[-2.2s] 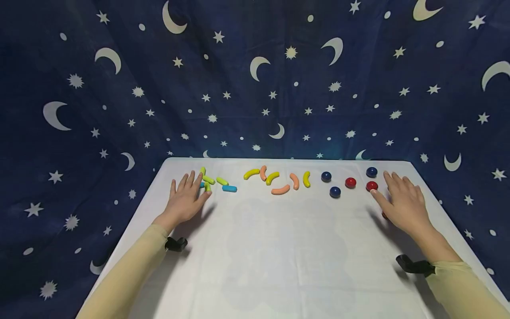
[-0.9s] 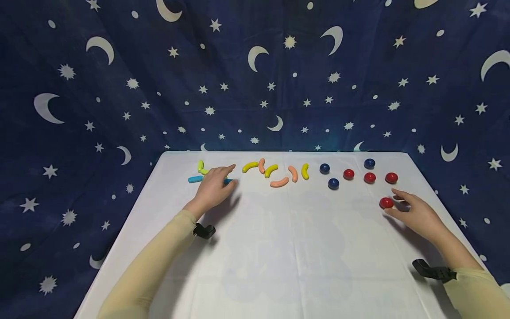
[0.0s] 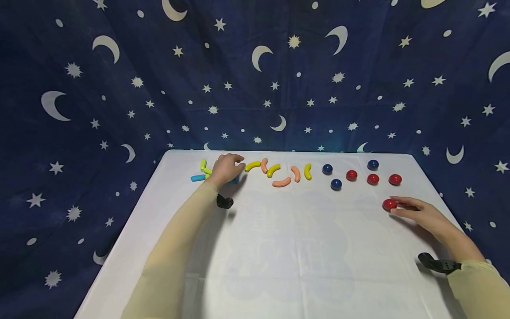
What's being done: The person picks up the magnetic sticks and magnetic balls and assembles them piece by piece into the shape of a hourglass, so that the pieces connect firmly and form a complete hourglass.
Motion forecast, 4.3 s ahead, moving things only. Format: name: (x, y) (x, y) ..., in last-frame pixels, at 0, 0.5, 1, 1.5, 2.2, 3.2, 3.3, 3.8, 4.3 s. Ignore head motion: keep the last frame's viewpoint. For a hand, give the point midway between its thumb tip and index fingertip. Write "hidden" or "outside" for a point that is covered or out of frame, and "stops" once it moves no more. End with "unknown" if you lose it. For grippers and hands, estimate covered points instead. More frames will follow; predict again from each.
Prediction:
yellow curved magnetic stick: (253, 165) (252, 164) (253, 164) (253, 164) (251, 162) (260, 189) (260, 192) (263, 199) (267, 202)
red magnetic ball: (390, 205) (390, 205) (390, 205) (389, 205) (389, 205) (340, 198) (332, 198) (301, 200) (289, 201)
left hand: (246, 162) (251, 163) (253, 164) (252, 166) (252, 163) (261, 191) (262, 194) (265, 201) (269, 203)
right hand: (398, 205) (398, 205) (397, 206) (397, 206) (396, 205) (342, 200) (334, 200) (302, 202) (289, 201)

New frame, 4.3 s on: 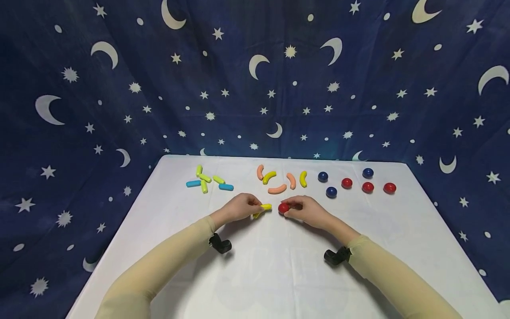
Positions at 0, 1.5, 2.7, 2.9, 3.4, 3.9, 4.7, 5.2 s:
yellow curved magnetic stick: (261, 209) (262, 213) (261, 221) (261, 221) (260, 221) (258, 221) stops
red magnetic ball: (284, 208) (277, 209) (273, 209) (273, 209) (272, 210) (271, 211) stops
right hand: (285, 209) (279, 211) (274, 210) (274, 211) (274, 211) (281, 205) (312, 175) (307, 180)

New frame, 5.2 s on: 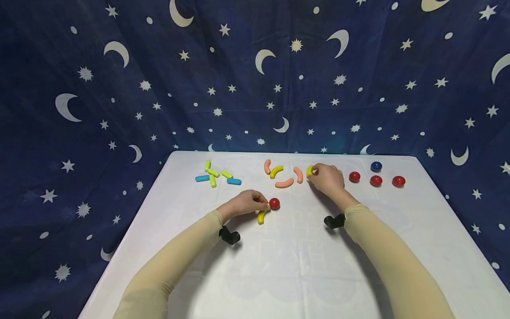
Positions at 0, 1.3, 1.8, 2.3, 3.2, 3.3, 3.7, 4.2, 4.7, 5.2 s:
yellow curved magnetic stick: (309, 173) (309, 203) (309, 202) (308, 200) (307, 197) (305, 198) (292, 202) (289, 204) stops
right hand: (314, 174) (319, 205) (312, 205) (313, 200) (311, 199) (308, 201) (295, 205) (292, 206) (291, 207) (287, 206)

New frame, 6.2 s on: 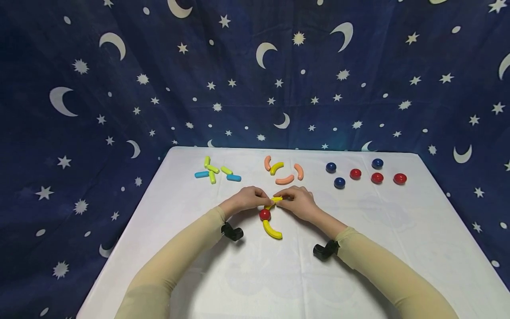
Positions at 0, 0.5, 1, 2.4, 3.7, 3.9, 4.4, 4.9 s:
red magnetic ball: (400, 179) (400, 179) (400, 179) (400, 179) (403, 177) (387, 169) (308, 193) (291, 203)
right hand: (277, 201) (297, 192) (378, 171) (412, 178) (410, 176) (390, 170) (312, 194) (293, 204)

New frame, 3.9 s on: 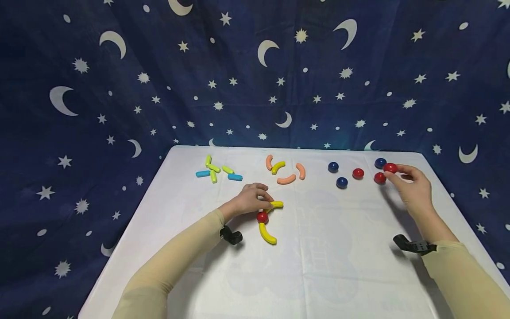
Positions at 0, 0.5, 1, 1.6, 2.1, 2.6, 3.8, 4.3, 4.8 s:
yellow curved magnetic stick: (266, 236) (266, 236) (266, 235) (266, 236) (275, 241) (285, 241) stops
red magnetic ball: (262, 217) (262, 217) (262, 218) (262, 217) (266, 224) (270, 229) stops
yellow curved magnetic stick: (273, 205) (272, 205) (272, 205) (272, 205) (271, 209) (269, 214) stops
red magnetic ball: (390, 169) (310, 193) (292, 203) (287, 206) (285, 205) (282, 203) stops
right hand: (394, 170) (314, 194) (294, 204) (290, 208) (287, 207) (283, 204) (291, 161) (282, 164) (280, 166)

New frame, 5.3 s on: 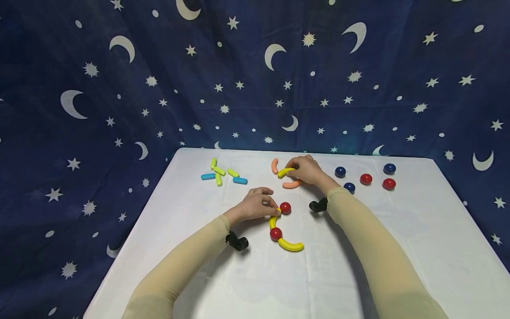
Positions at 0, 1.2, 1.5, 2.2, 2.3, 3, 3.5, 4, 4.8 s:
yellow curved magnetic stick: (290, 246) (290, 246) (289, 247) (288, 246) (288, 247) (295, 250) (300, 252) stops
red magnetic ball: (276, 234) (276, 234) (276, 234) (274, 234) (274, 234) (277, 242) (282, 246) stops
yellow curved magnetic stick: (273, 219) (274, 218) (273, 219) (273, 218) (272, 218) (270, 226) (270, 232) (270, 236) (270, 236)
red magnetic ball: (285, 208) (286, 208) (285, 207) (286, 208) (285, 208) (278, 214) (275, 217) (272, 219) (272, 219)
yellow curved magnetic stick: (285, 171) (306, 207) (304, 208) (301, 211) (301, 210) (291, 208) (289, 209) stops
right hand: (289, 172) (307, 209) (306, 211) (303, 213) (302, 213) (292, 209) (295, 212) (293, 208) (379, 177)

